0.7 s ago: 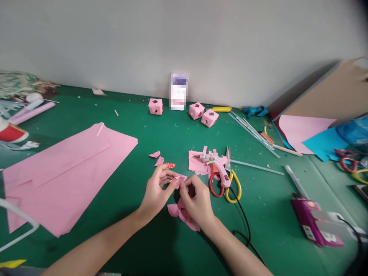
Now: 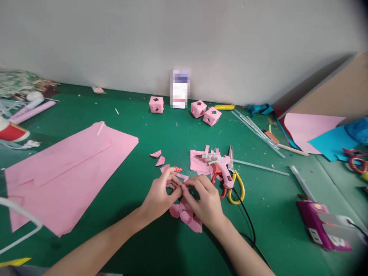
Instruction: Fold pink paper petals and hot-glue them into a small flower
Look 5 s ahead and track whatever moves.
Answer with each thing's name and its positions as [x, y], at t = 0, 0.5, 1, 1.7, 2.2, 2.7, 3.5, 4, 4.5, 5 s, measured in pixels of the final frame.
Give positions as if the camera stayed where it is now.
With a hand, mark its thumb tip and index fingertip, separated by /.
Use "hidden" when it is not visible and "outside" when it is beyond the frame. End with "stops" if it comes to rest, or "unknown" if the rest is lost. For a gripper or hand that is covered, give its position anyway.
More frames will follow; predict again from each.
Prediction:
pink hot glue gun: [221, 163] [221, 163] [221, 163] [221, 163] [222, 162] [209, 164] [204, 165] stops
small folded pink paper petal piece: [182, 187] [182, 187] [181, 183] [174, 176] stops
left hand: [183, 186]/[181, 172] [181, 184]/[180, 171] [178, 181]/[176, 170] [174, 174]/[170, 166] [174, 172]/[170, 165] [172, 172]/[168, 164] [171, 171]/[169, 165] [171, 172]/[168, 164] stops
right hand: [185, 186]/[184, 187] [189, 184]/[185, 187] [191, 183]/[186, 185] [218, 169]/[229, 179] [217, 167]/[229, 169] [206, 173]/[217, 182] [204, 175]/[213, 183] stops

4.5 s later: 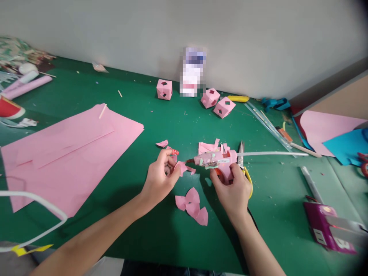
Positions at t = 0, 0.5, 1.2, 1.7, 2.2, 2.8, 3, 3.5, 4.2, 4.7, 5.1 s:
pink hot glue gun: [221, 160] [220, 160] [222, 160] [220, 161] [237, 153] [241, 156] stops
small folded pink paper petal piece: [181, 167] [181, 169] [182, 170] [181, 169] [182, 171] [186, 178] [189, 182] [188, 182] [189, 184] [191, 184] [187, 176]
left hand: [181, 164]/[178, 155] [181, 167]/[178, 158] [182, 168]/[178, 158] [180, 166]/[176, 155] [182, 168]/[177, 157] [187, 174]/[182, 158] [191, 178]/[184, 158] [190, 179]/[186, 158] [189, 183]/[191, 163] [192, 183]/[191, 164] [185, 171]/[182, 157]
right hand: [215, 169]/[223, 177] [215, 170]/[225, 178] [216, 170]/[226, 177] [215, 171]/[226, 178] [230, 161]/[237, 167] [230, 161]/[232, 162] [200, 173]/[197, 176] [194, 180]/[191, 182] [190, 182]/[193, 187] [192, 181]/[197, 188] [195, 175]/[191, 184]

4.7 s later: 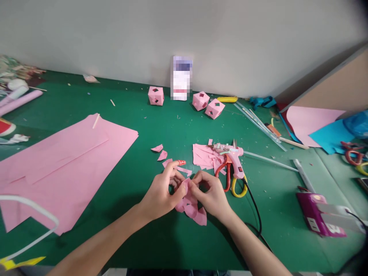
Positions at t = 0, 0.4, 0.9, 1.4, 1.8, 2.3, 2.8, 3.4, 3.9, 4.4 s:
small folded pink paper petal piece: [187, 186] [183, 178] [186, 185] [189, 182] [186, 184] [186, 182] [183, 179] [182, 178] [178, 173] [176, 172]
left hand: [187, 184]/[186, 166] [180, 173]/[176, 160] [186, 184]/[182, 162] [188, 186]/[185, 165] [185, 182]/[185, 166] [185, 178]/[181, 161] [182, 174]/[178, 161] [184, 173]/[178, 162] [181, 170]/[174, 160] [178, 169]/[171, 159]
right hand: [188, 182]/[193, 189] [190, 176]/[187, 185] [188, 185]/[192, 191] [193, 180]/[198, 188] [185, 186]/[186, 193] [188, 182]/[188, 182] [188, 179]/[187, 184] [185, 179]/[185, 186] [227, 160]/[242, 161] [230, 158]/[242, 160]

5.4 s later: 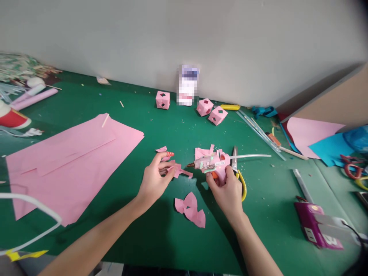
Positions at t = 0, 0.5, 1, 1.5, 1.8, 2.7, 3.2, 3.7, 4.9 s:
pink hot glue gun: [217, 163] [218, 164] [212, 165] stops

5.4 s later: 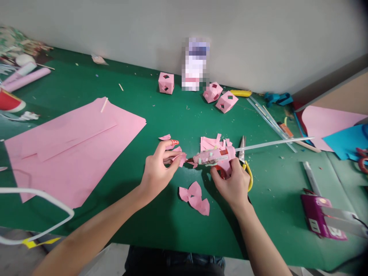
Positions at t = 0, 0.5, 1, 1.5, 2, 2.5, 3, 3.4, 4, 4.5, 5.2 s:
pink hot glue gun: [220, 156] [230, 151] [234, 149] [236, 151] stops
small folded pink paper petal piece: [181, 159] [181, 159] [182, 162] [190, 168] [189, 169] [189, 169] [190, 170] [196, 170] [196, 165] [199, 168] [199, 168]
left hand: [183, 157]/[177, 145] [183, 158]/[178, 145] [185, 158]/[181, 149] [190, 166]/[187, 152] [189, 168]/[189, 156] [189, 168]/[190, 157] [189, 169]/[191, 159] [193, 174]/[193, 157] [191, 166]/[188, 152] [193, 168]/[190, 154] [194, 168]/[190, 155]
right hand: [215, 165]/[223, 167] [223, 158]/[232, 163] [221, 158]/[223, 158] [195, 172]/[192, 170] [193, 173]/[191, 170] [191, 172]/[189, 173] [192, 171]/[193, 177] [198, 169]/[201, 178] [200, 166]/[196, 173] [199, 169]/[201, 179] [200, 168]/[203, 179]

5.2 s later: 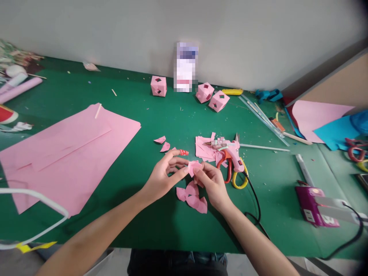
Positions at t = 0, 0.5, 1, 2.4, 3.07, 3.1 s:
small folded pink paper petal piece: [194, 167] [193, 166] [196, 171] [187, 169] [187, 173] [187, 173]
right hand: [194, 167]/[199, 178] [193, 167]/[197, 178] [195, 168]/[196, 174] [191, 168]/[190, 172] [190, 174]/[192, 180] [190, 174]/[192, 180]

